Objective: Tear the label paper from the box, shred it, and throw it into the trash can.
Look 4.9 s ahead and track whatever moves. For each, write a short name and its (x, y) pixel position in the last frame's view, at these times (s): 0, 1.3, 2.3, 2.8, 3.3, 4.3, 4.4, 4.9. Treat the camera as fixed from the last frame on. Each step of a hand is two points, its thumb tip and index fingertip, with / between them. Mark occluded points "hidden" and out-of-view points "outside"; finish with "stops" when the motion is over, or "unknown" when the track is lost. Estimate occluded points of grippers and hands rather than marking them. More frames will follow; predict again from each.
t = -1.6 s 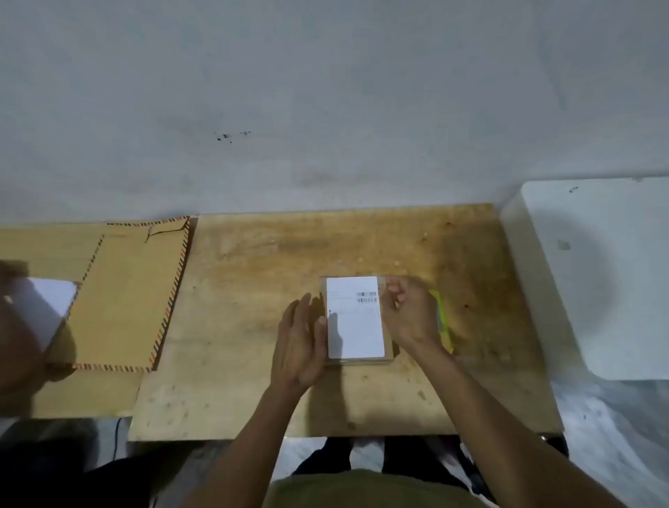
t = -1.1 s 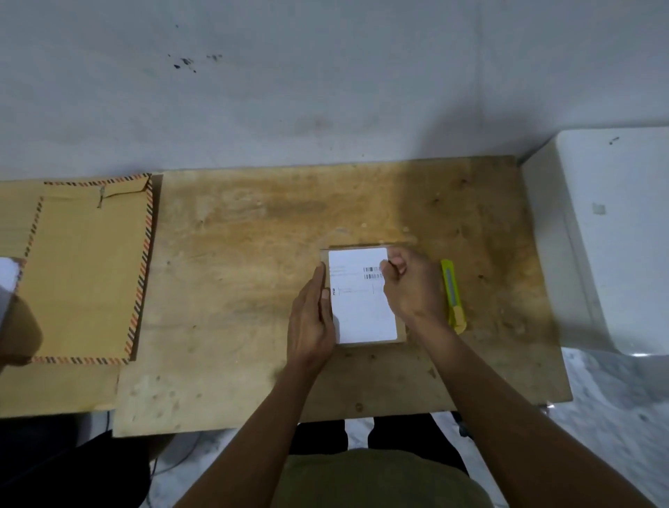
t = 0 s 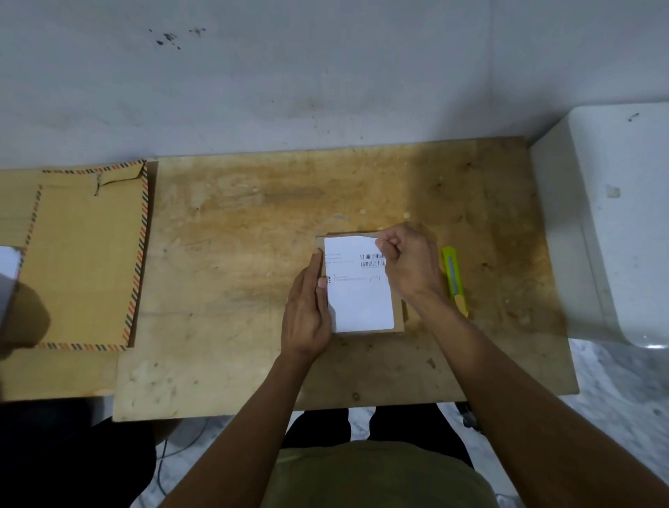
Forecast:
white paper shipping label: (359, 284) (411, 274) (442, 271) (536, 290) (538, 339) (449, 248) (406, 236) (493, 324)
left hand: (321, 281)/(315, 251) (333, 283)/(323, 254) (409, 263)/(411, 236) (496, 285)/(484, 246) (507, 302)/(498, 297) (396, 180)/(405, 188) (358, 166)/(362, 169) (460, 267)/(461, 275)
right hand: (384, 243)/(380, 243) (458, 237)/(460, 244) (492, 215)/(499, 210) (557, 277)/(558, 242) (542, 316)/(530, 301) outside outside (536, 299)/(538, 304)

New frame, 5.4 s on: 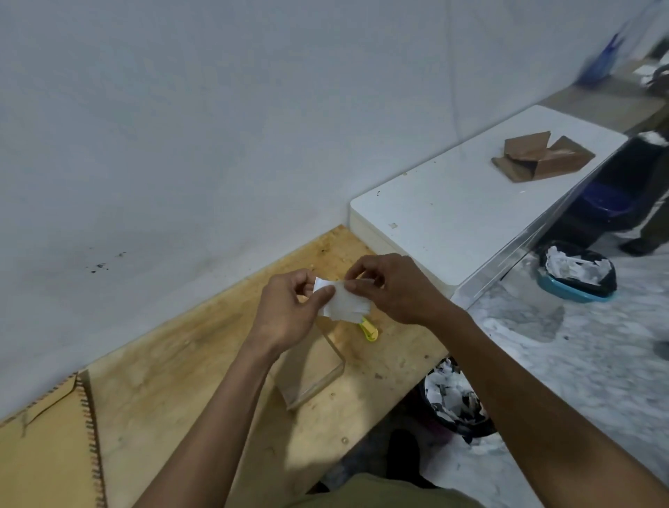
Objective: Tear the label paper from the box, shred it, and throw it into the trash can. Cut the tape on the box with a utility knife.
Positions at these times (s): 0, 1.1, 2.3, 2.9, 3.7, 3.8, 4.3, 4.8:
white paper shipping label: (342, 300) (350, 271) (536, 343) hidden hidden hidden hidden hidden
small brown cardboard box: (305, 364) (305, 364) (305, 364) (305, 364) (305, 364) (305, 364) (305, 364) (297, 353)
green and yellow utility knife: (366, 327) (366, 327) (366, 327) (366, 327) (366, 327) (366, 327) (366, 327) (354, 318)
left hand: (330, 287)/(327, 294) (336, 260)/(335, 259) (500, 330)/(499, 329) (518, 300)/(498, 294) (354, 402)/(344, 395) (330, 409)/(320, 403) (292, 362)/(262, 367) (294, 344)/(260, 349)
right hand: (349, 282)/(347, 281) (564, 292)/(558, 294) (537, 338)/(537, 343) (551, 300)/(552, 303) (423, 353)/(419, 342) (403, 354)/(399, 346) (363, 322)/(361, 313) (359, 325)/(358, 310)

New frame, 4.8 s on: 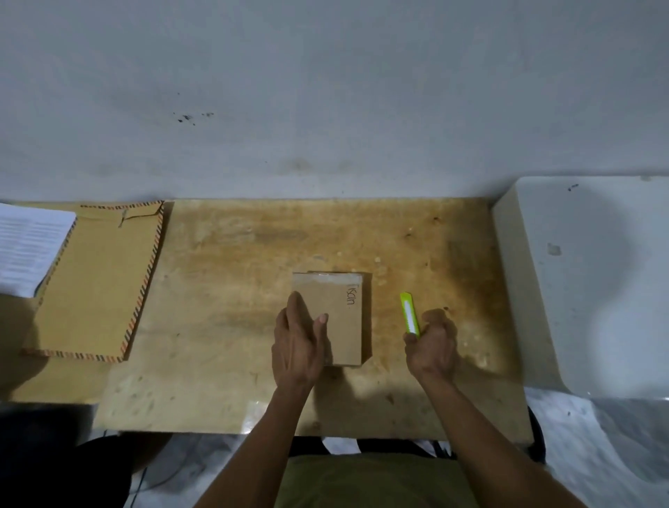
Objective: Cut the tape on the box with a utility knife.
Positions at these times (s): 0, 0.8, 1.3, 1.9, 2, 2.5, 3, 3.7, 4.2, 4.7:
green and yellow utility knife: (412, 322) (345, 251) (340, 264) (327, 268) (327, 268) (329, 270) (349, 270) (378, 274) (406, 278) (384, 324)
right hand: (410, 336)/(421, 319) (352, 264)/(338, 245) (338, 262)/(337, 255) (324, 267)/(314, 256) (324, 267)/(314, 257) (327, 268)/(315, 256) (350, 269)/(342, 265) (382, 276)/(370, 267) (408, 280)/(395, 269) (364, 339)/(382, 342)

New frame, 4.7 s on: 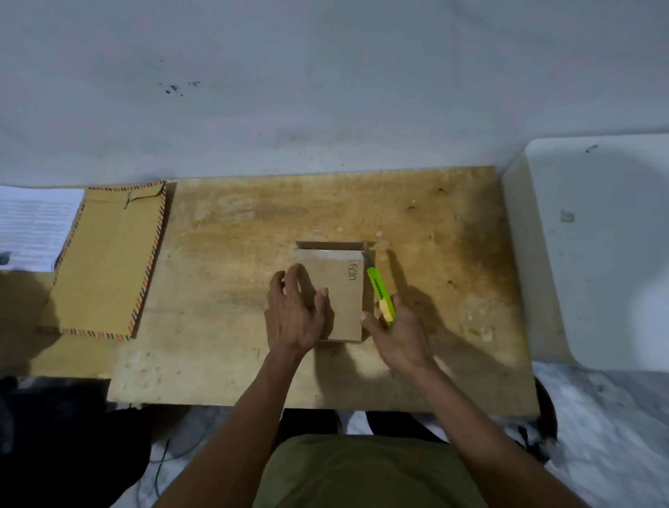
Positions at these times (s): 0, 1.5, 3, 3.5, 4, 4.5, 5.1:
green and yellow utility knife: (383, 297) (387, 297) (360, 319) (361, 361) (367, 393) (401, 420) (426, 337)
left hand: (324, 288)/(297, 265) (342, 312)/(318, 261) (348, 312)/(320, 265) stops
right hand: (362, 313)/(380, 315) (400, 287)/(398, 296) (380, 315)/(379, 291) (388, 352)/(388, 312) (381, 381)/(392, 338) (403, 376)/(404, 378) (422, 330)/(424, 290)

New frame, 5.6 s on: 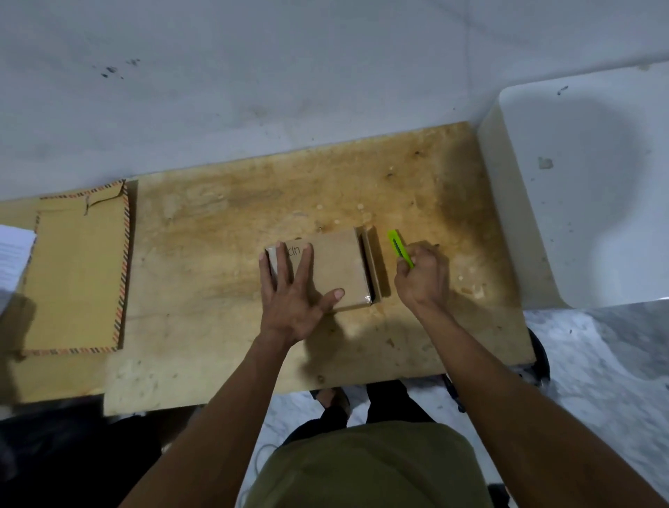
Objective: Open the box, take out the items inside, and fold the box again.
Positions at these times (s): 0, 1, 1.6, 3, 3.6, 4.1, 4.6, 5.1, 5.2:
small brown cardboard box: (321, 273) (318, 278) (308, 276) (318, 257) (318, 252) (323, 232) (328, 236) (312, 254) (310, 255)
left hand: (343, 291)/(306, 245) (278, 277)/(269, 270) (271, 283)/(261, 266) (263, 206)/(253, 197) (294, 215)/(263, 187) (299, 207)/(266, 162) (318, 221)/(285, 187) (305, 254)/(272, 223) (306, 260)/(270, 228)
right hand: (404, 261)/(403, 255) (371, 270)/(376, 257) (338, 280)/(351, 245) (339, 196)/(357, 164) (342, 223)/(369, 174) (350, 200)/(369, 150) (338, 223)/(361, 183) (327, 242)/(344, 208) (325, 253)/(342, 219)

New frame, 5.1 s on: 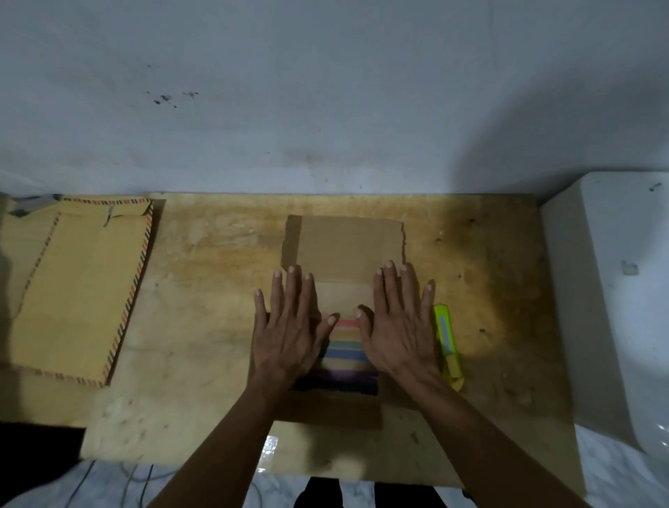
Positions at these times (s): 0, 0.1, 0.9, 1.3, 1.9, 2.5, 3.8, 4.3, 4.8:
small brown cardboard box: (342, 319) (340, 321) (333, 333) (331, 344) (332, 341) (333, 339) (327, 398) (328, 399) (326, 408)
left hand: (334, 318)/(303, 275) (334, 326)/(300, 281) (321, 382)/(295, 335) (313, 419)/(300, 356) (296, 290)/(271, 270) (251, 272)/(277, 275) (298, 392)/(304, 367) (303, 388)/(245, 350) (297, 388)/(264, 346)
right hand: (361, 309)/(385, 273) (357, 322)/(381, 284) (343, 384)/(367, 346) (345, 445)/(361, 382) (390, 285)/(415, 268) (421, 276)/(405, 273) (356, 397)/(360, 360) (353, 397)/(410, 363) (361, 398)/(382, 364)

